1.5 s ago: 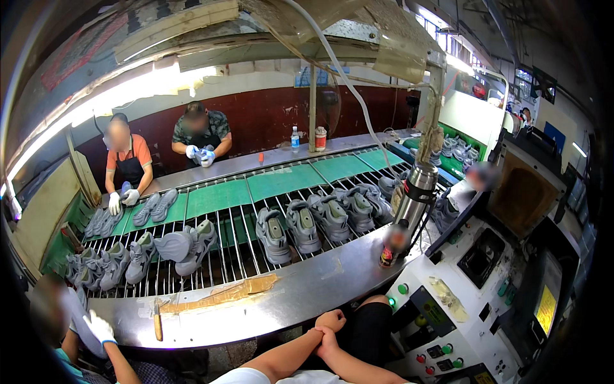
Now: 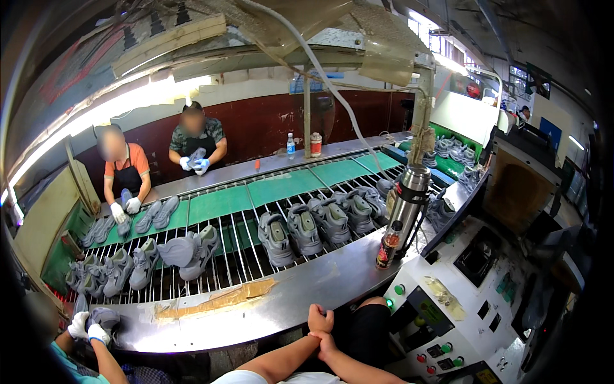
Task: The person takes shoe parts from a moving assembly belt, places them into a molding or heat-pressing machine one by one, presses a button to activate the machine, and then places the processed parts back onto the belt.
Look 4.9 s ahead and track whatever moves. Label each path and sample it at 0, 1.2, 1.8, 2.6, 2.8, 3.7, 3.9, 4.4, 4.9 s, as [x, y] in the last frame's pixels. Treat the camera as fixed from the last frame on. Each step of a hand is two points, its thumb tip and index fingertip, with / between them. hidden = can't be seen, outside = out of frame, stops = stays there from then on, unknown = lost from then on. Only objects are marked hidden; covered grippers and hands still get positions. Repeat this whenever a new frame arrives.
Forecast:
gray sneaker: [178, 252] [182, 252] [182, 252] [323, 317] [380, 318] [436, 330] [483, 293] [503, 238] [488, 246]
left hand: [327, 309]/[321, 310] [165, 243]/[174, 254] [167, 246]/[180, 254] [304, 326]/[322, 327] [306, 318]/[335, 322] [356, 301]/[359, 297] [316, 295]/[317, 293] [290, 310]/[288, 309] [297, 311]/[296, 312]
right hand: [312, 332]/[309, 330] [314, 333]/[308, 332] [311, 334]/[308, 336] [334, 303]/[318, 300] [385, 306]/[374, 296] [428, 335]/[406, 320] [476, 311]/[454, 295] [504, 229]/[519, 235] [489, 239]/[509, 240]

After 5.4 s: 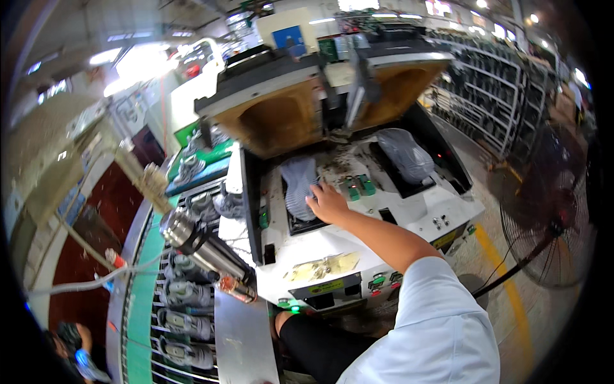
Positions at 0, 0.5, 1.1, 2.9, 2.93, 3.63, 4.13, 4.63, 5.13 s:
gray sneaker: [406, 156] [403, 148] [402, 155] outside outside [187, 382] stops
left hand: outside/[248, 383] [260, 317]/[266, 310] [277, 335]/[281, 330] outside outside [201, 382]/outside outside outside unknown
right hand: [309, 199]/[315, 185] [408, 164]/[417, 148] [402, 153]/[416, 137] outside outside outside unknown

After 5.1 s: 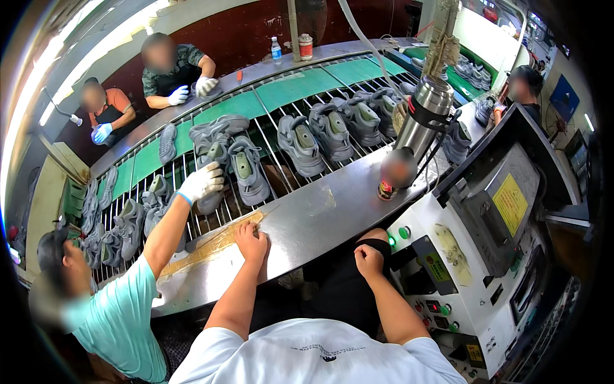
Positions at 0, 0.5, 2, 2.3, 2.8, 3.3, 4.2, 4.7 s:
gray sneaker: [159, 220] [159, 220] [197, 241] [344, 246] [517, 333] [540, 284] [539, 289] [539, 289]
right hand: [359, 250]/[358, 251] [361, 252]/[360, 252] [308, 269]/[314, 239] [364, 277]/[379, 237] [502, 354]/[527, 337] [551, 269]/[560, 269] [465, 383]/[458, 383] [442, 331]/[443, 334]

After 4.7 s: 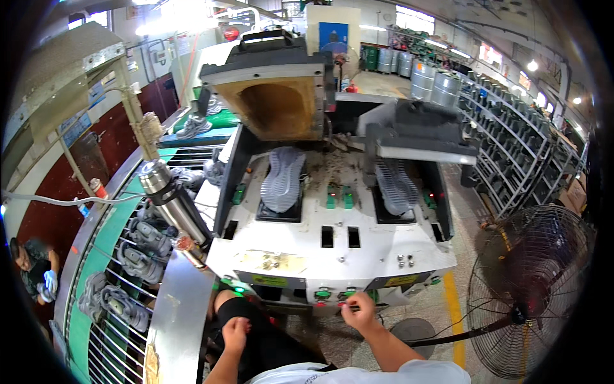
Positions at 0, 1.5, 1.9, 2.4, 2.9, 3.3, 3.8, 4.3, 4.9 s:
gray sneaker: [283, 179] [206, 284] [127, 351] [108, 327] [111, 318] [118, 312] stops
gray sneaker: [93, 296] [93, 296] [93, 296] [93, 296] [93, 296] [97, 291] [96, 290] [74, 286] [149, 335]
left hand: [241, 318]/[248, 321] [158, 324]/[161, 299] [139, 378]/[137, 363] [116, 333]/[110, 329] [107, 319]/[93, 316] [105, 309]/[102, 310] [107, 296]/[109, 301] [62, 285]/[63, 294] [103, 340]/[114, 349]
right hand: [345, 304]/[349, 304] [225, 301]/[204, 289] [160, 352]/[161, 352] [247, 312]/[248, 307] [220, 306]/[223, 305] [218, 306]/[223, 305] [221, 303]/[223, 303] [194, 324]/[190, 316] [194, 353]/[171, 338]

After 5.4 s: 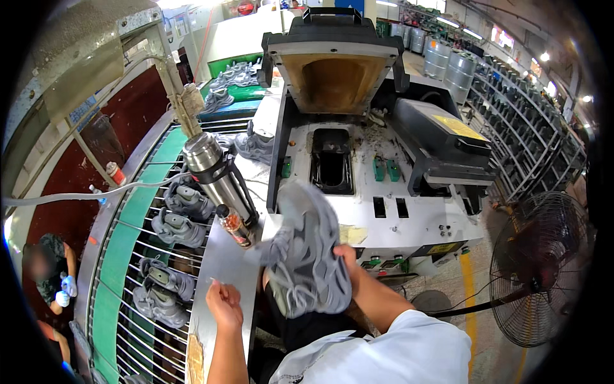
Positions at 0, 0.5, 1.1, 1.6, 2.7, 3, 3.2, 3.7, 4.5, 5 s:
gray sneaker: hidden [425, 158] [425, 158] [425, 158] [425, 158] [425, 158] [425, 158] [421, 156] [452, 170] [249, 262]
gray sneaker: [305, 252] [351, 147] [330, 154] [318, 155] hidden hidden hidden hidden hidden hidden
left hand: [212, 281]/[223, 296] [213, 336]/[215, 336] [210, 335]/[215, 341] [240, 315]/[233, 311] [245, 294]/[251, 294] [238, 292]/[241, 294] [234, 289]/[236, 292] [236, 291]/[239, 291] [267, 283]/[268, 282] [286, 318]/[257, 300]
right hand: [334, 250]/[309, 238] [351, 131]/[363, 122] [318, 143]/[339, 130] [327, 266]/[294, 245] [486, 289]/[454, 300] [493, 258]/[463, 254] [483, 197]/[464, 181] [414, 152]/[428, 142] [447, 183]/[465, 179] [289, 284]/[266, 262]

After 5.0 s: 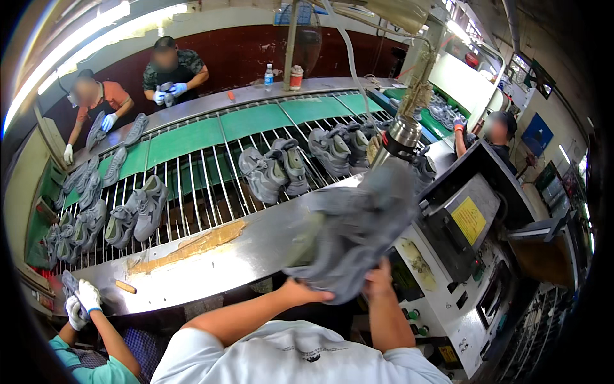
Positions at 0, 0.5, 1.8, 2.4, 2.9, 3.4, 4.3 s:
gray sneaker: [351, 233] [201, 271] [217, 185] stops
gray sneaker: hidden hidden hidden [179, 154] [179, 154] [179, 154] [189, 142]
left hand: [333, 296]/[323, 263] [207, 306]/[183, 288] [238, 243]/[231, 233] [237, 248]/[231, 238] [212, 229]/[212, 228] [234, 213]/[234, 223] [248, 224]/[245, 233]
right hand: [364, 277]/[364, 246] [247, 330]/[225, 321] [351, 327]/[353, 327] [355, 327]/[355, 325] [358, 300]/[358, 296] [214, 168]/[215, 159] [202, 131]/[201, 135]

